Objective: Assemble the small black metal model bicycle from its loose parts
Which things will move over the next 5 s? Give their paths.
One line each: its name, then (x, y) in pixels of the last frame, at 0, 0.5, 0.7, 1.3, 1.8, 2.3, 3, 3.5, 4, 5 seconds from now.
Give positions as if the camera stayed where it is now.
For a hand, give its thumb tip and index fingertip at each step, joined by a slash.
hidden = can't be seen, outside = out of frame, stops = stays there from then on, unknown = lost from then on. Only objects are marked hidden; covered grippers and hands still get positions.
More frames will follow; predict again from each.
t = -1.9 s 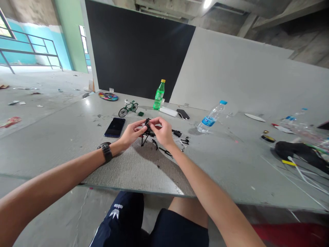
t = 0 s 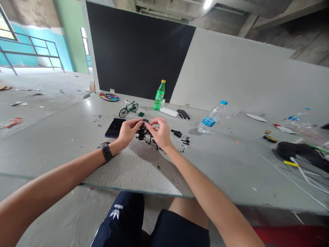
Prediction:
left hand: (144, 122)/(144, 120) (144, 121)/(145, 122) (144, 121)/(145, 122) (145, 121)/(145, 122) (145, 122)/(146, 122) (140, 117)/(142, 118) (149, 130)/(147, 127) (143, 122)/(144, 123) (148, 127)/(145, 124) (140, 121)/(137, 128)
right hand: (147, 124)/(150, 125) (144, 123)/(146, 124) (143, 124)/(145, 125) (143, 124)/(145, 125) (143, 124)/(148, 122) (144, 125)/(145, 123) (150, 124)/(147, 123) (151, 126)/(149, 122) (155, 121)/(154, 122) (147, 125)/(148, 126)

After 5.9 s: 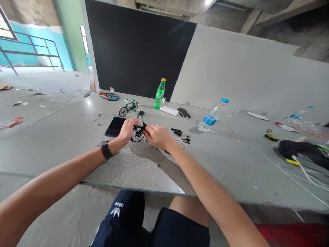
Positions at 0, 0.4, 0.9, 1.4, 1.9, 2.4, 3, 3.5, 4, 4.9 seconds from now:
black model bicycle frame with rear wheel: (139, 131) (139, 131) (139, 131) (140, 130) (141, 125) hidden hidden hidden (131, 129) (131, 129)
black model bicycle front fork: (168, 151) (168, 151) (168, 151) (168, 151) (168, 151) (168, 151) (168, 151) (168, 151) (169, 150) (153, 132)
curved black model mudguard: (157, 143) (157, 143) (157, 143) (157, 143) (157, 143) (157, 143) (157, 143) (157, 143) (154, 146) (145, 131)
left hand: (137, 120)/(134, 125) (136, 119)/(134, 125) (136, 120)/(134, 126) (138, 119)/(135, 126) (138, 118)/(136, 126) (146, 130)/(143, 132) (144, 131)/(143, 130) (141, 131)/(147, 131) (154, 144)/(154, 145) (151, 133)/(150, 128)
right hand: (144, 131)/(147, 133) (147, 128)/(149, 130) (153, 125)/(157, 130) (156, 134)/(158, 135) (173, 129)/(171, 127) (176, 132)/(174, 126) (183, 139)/(182, 137) (167, 131)/(165, 129) (164, 152)/(164, 150) (155, 122)/(154, 123)

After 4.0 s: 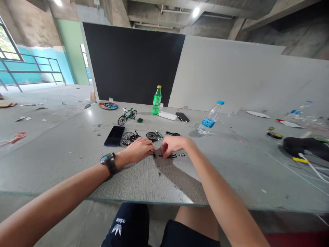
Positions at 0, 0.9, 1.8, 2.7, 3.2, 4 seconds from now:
black model bicycle front fork: (169, 156) (151, 139) (145, 140) stops
curved black model mudguard: (154, 154) (144, 139) (142, 143) stops
left hand: (154, 152)/(154, 153) (149, 140)/(148, 135) (147, 135)/(145, 132) stops
right hand: (164, 158)/(164, 156) (152, 129)/(151, 130) (150, 129)/(149, 129) (152, 129)/(154, 130) (147, 130)/(149, 132) (146, 131)/(148, 133)

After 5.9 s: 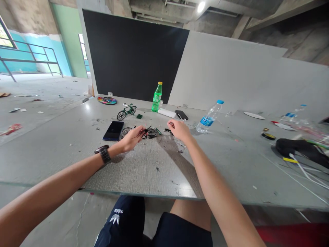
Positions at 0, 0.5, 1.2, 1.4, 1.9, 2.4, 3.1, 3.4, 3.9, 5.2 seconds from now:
black model bicycle front fork: (146, 130) (146, 130) (144, 129) (144, 129) (145, 128) (146, 129) (143, 126) (143, 127) (143, 127) (136, 123)
left hand: (147, 133)/(145, 135) (146, 133)/(147, 135) (146, 131)/(144, 133) (145, 132)/(144, 134) (144, 131)/(144, 133) (144, 133)/(144, 135) (142, 129)/(142, 132) (142, 130)/(143, 132) (141, 130)/(143, 132) (138, 123)/(138, 126)
right hand: (168, 125)/(167, 126) (155, 137)/(154, 137) (172, 122)/(171, 122) (170, 129)/(171, 128) (175, 128)/(173, 129) (170, 129)/(167, 131) (169, 130)/(166, 132) (173, 127)/(168, 128) (184, 134)/(180, 135) (176, 139)/(178, 139)

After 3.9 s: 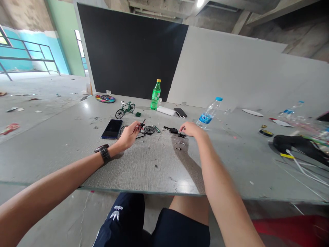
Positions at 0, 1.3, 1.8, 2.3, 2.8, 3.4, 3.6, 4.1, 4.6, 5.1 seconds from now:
black model bicycle front fork: (142, 125) (135, 121) (130, 119) (133, 119) (134, 120) (134, 121) stops
small black model bicycle saddle: (174, 130) (174, 130) (174, 130) (174, 130) (181, 121) (187, 127) (187, 128) stops
left hand: (140, 128)/(141, 130) (136, 121)/(136, 124) (132, 119)/(132, 121) (135, 120)/(134, 123) (136, 121)/(134, 123) (136, 122)/(135, 124) stops
right hand: (182, 131)/(179, 132) (175, 136)/(176, 136) (143, 139)/(139, 133) (173, 126)/(175, 129) (177, 122)/(181, 125) (184, 127)/(188, 130) (184, 129)/(188, 130) (173, 134)/(174, 134) (166, 135)/(167, 136) (168, 129)/(165, 132)

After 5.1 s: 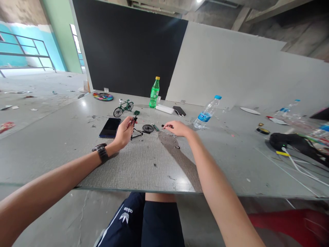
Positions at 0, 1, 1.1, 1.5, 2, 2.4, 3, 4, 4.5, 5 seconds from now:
black model bicycle front fork: (135, 120) (135, 120) (135, 120) (135, 120) (135, 120) (137, 120) (140, 125) stops
right hand: (167, 128)/(164, 130) (167, 135)/(163, 136) (167, 135)/(163, 136) (169, 135)/(163, 136) (168, 135)/(163, 135) (165, 132)/(160, 134) (149, 124)/(144, 124) (147, 125)/(148, 129) (149, 122)/(147, 126) (147, 125)/(147, 128)

